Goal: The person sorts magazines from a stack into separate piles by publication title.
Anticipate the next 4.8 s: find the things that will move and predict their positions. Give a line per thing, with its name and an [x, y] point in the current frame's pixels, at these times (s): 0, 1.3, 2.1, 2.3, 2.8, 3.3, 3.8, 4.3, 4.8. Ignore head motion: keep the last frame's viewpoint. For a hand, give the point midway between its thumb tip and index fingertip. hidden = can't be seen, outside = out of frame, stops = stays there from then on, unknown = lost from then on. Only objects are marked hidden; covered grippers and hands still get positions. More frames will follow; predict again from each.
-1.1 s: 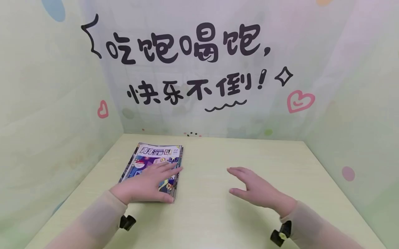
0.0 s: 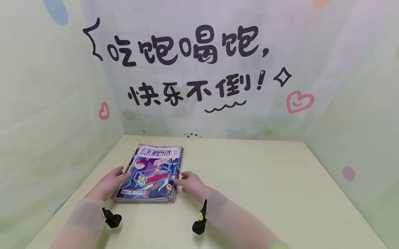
stack of magazines: [152, 174] [152, 173] [153, 173] [154, 173] [163, 172] [185, 170] [203, 168] [215, 167] [219, 167]
purple illustrated magazine: [153, 172] [153, 171] [154, 171] [155, 171] [164, 170] [186, 167] [204, 166] [216, 165] [220, 164]
left hand: [122, 169] [123, 172] [124, 174] [124, 173] [134, 173] [157, 170] [176, 168] [188, 166] [192, 165]
right hand: [172, 177] [168, 177] [168, 178] [168, 177] [178, 176] [201, 173] [219, 172] [231, 171] [234, 170]

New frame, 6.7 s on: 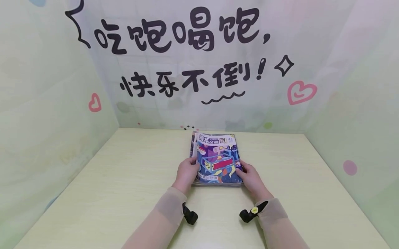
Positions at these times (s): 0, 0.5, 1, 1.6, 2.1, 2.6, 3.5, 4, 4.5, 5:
purple illustrated magazine: [218, 158] [217, 155] [217, 153] [217, 155] [217, 157] [225, 157] [263, 152] [266, 153] stops
left hand: [191, 160] [190, 160] [190, 160] [191, 161] [192, 162] [198, 164] [240, 159] [245, 163] [250, 165] [233, 155]
right hand: [231, 163] [231, 163] [232, 160] [232, 163] [233, 165] [241, 165] [278, 162] [283, 163] [285, 163] [278, 157]

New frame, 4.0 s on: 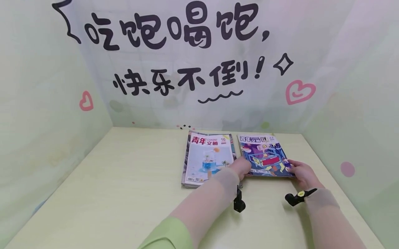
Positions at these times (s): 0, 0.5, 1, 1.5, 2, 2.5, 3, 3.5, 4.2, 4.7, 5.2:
left hand: [242, 165] [247, 166] [230, 156] [190, 154] [182, 164] [182, 166] [183, 163] stops
right hand: [280, 164] [283, 164] [276, 158] [233, 158] [223, 164] [225, 167] stops

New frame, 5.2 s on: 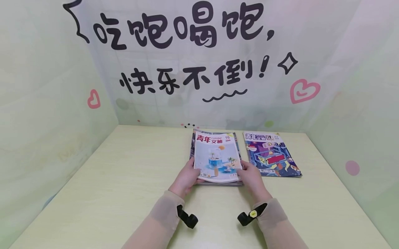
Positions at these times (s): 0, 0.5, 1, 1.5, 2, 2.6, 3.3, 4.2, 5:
white magazine with red title: [217, 156] [219, 154] [244, 153] [267, 153] [271, 155] [270, 158] stops
left hand: [191, 162] [193, 163] [218, 162] [244, 165] [249, 168] [252, 171] [236, 158] [189, 154] [184, 162]
right hand: [232, 165] [236, 163] [261, 164] [285, 164] [289, 166] [289, 171] [268, 157] [231, 163] [231, 163]

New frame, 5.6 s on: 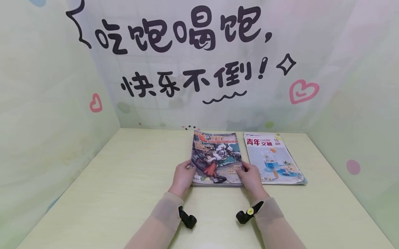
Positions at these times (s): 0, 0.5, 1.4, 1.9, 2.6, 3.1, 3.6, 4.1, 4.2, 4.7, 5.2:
comic magazine with orange title: [217, 158] [217, 157] [217, 154] [217, 154] [217, 155] [217, 155] [198, 150] [169, 146] [166, 148] [161, 150] [158, 151]
left hand: [186, 163] [187, 159] [188, 163] [186, 163] [186, 164] [185, 163] [168, 160] [139, 156] [136, 156] [128, 160] [128, 157]
right hand: [232, 164] [233, 164] [236, 161] [237, 161] [236, 164] [235, 165] [216, 158] [185, 152] [182, 153] [173, 161] [170, 162]

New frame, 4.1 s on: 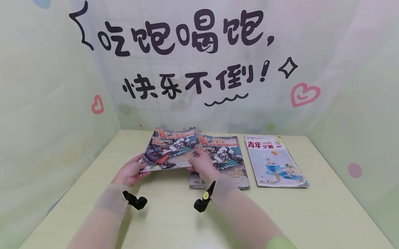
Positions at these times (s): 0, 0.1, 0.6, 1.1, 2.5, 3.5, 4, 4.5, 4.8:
comic magazine with orange title: [171, 148] [168, 150] [162, 152] stops
left hand: [140, 158] [138, 158] [129, 162] [129, 159] [189, 167] stops
right hand: [187, 154] [184, 155] [175, 164] [171, 164] [236, 167] [234, 168] [235, 168] [235, 166] [237, 165]

